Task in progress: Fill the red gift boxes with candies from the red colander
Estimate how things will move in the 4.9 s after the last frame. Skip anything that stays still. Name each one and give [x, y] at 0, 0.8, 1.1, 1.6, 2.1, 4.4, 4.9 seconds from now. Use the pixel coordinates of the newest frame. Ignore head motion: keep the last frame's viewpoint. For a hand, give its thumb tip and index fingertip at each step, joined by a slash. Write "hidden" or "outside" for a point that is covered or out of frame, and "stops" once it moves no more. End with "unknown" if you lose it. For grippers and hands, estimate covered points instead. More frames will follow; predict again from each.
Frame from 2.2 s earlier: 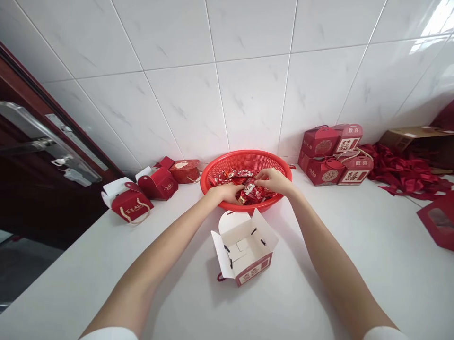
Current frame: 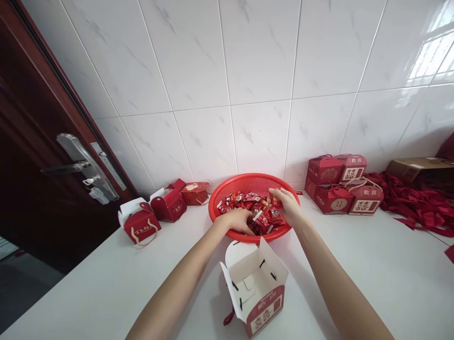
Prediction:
left hand: [252, 237]/[249, 228] [253, 237]/[250, 234] [250, 238]/[260, 231] [254, 236]/[253, 235] [250, 237]/[248, 235] [252, 201]/[256, 210] [256, 201]/[258, 207]
right hand: [267, 188]/[273, 196] [265, 190]/[271, 198] [263, 191]/[272, 199] [266, 188]/[272, 197] [270, 182]/[272, 195] [263, 191]/[262, 194] [267, 187]/[267, 189]

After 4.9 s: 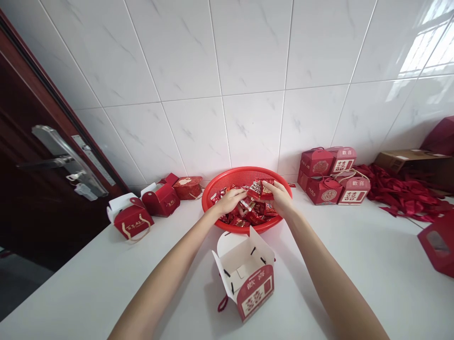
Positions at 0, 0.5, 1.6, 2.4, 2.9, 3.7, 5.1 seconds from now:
handful of red wrapped candies: [261, 192] [261, 190] [263, 191] [261, 190] [261, 192] [263, 191] [269, 184]
left hand: [249, 194]/[251, 200] [247, 191]/[251, 191] [252, 194]/[246, 198] [251, 185]/[247, 189] [253, 186]/[252, 188] [253, 186]/[250, 188] [259, 216]/[257, 208]
right hand: [258, 180]/[259, 182] [258, 183]/[257, 179] [255, 189]/[258, 187] [253, 189]/[255, 187] [252, 190]/[254, 189] [255, 182]/[259, 189] [264, 182]/[268, 179]

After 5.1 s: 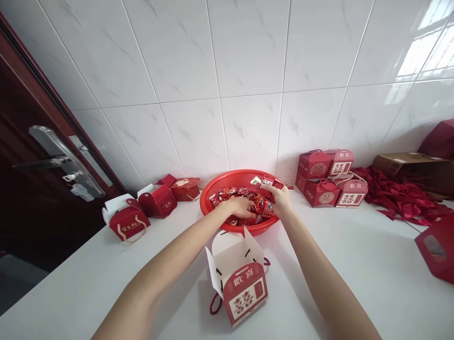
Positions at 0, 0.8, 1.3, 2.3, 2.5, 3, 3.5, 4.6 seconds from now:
left hand: [256, 219]/[254, 210] [245, 217]/[250, 212] [247, 204]/[250, 205] [231, 191]/[232, 186] [223, 193]/[225, 199] [222, 202]/[236, 192] [228, 202]/[227, 202] [225, 207]/[234, 210]

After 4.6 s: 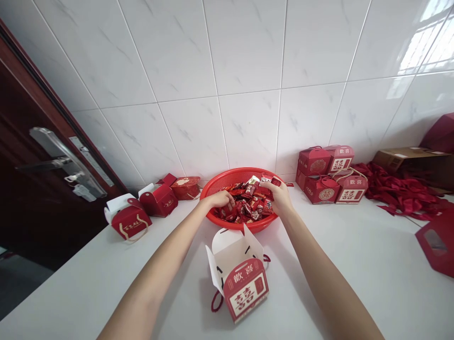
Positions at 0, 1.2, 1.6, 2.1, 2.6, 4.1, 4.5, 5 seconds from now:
handful of red wrapped candies: [263, 185] [264, 185] [263, 185] [262, 186] [260, 185] [241, 241] [234, 265] [232, 261]
right hand: [259, 182]/[264, 179] [259, 182]/[263, 178] [259, 182]/[262, 177] [259, 182]/[262, 178] [254, 181]/[257, 179] [238, 255]/[232, 250] [238, 236]/[238, 227] [233, 241]/[232, 240]

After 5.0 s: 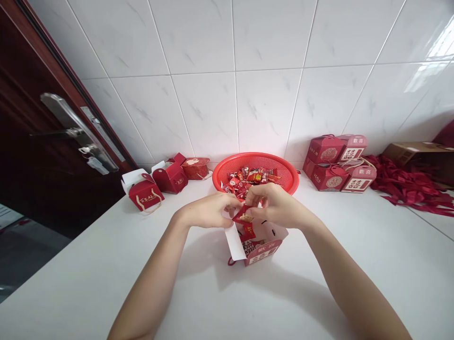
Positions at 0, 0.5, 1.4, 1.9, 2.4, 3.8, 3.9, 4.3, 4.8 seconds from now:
red gift box with double-happiness label and dark red cord handles: [256, 240] [256, 240] [253, 245] [254, 246] [255, 246] [253, 244] [254, 243] [263, 241] [270, 226]
left hand: [230, 223]/[239, 222] [230, 225]/[246, 217] [246, 234]/[246, 216] [265, 229]/[251, 239] [250, 240]/[246, 236] [248, 240]/[248, 224] [249, 238]/[249, 222] [246, 233]/[252, 215] [248, 192]/[248, 179]
right hand: [251, 212]/[251, 211] [264, 212]/[255, 210] [263, 255]/[271, 239] [271, 245]/[267, 232] [270, 243]/[260, 226] [266, 215]/[258, 200] [264, 213]/[258, 199] [270, 213]/[267, 203] [271, 205]/[269, 194]

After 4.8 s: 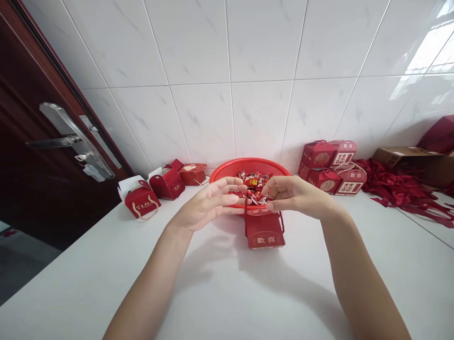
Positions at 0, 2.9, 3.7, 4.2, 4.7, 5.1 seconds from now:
red gift box with double-happiness label and dark red cord handles: [264, 230] [336, 161] stops
small red gift box with gold lettering and cream handles: [140, 199] [140, 199] [140, 199] [140, 199] [136, 203] [212, 225]
left hand: [243, 197]/[244, 185] [264, 221]/[268, 219] [266, 223]/[268, 220] unknown
right hand: [266, 209]/[264, 199] [324, 144]/[325, 141] [283, 173]/[282, 177] [254, 192]/[256, 197] [253, 195]/[255, 201] [251, 197]/[252, 201]

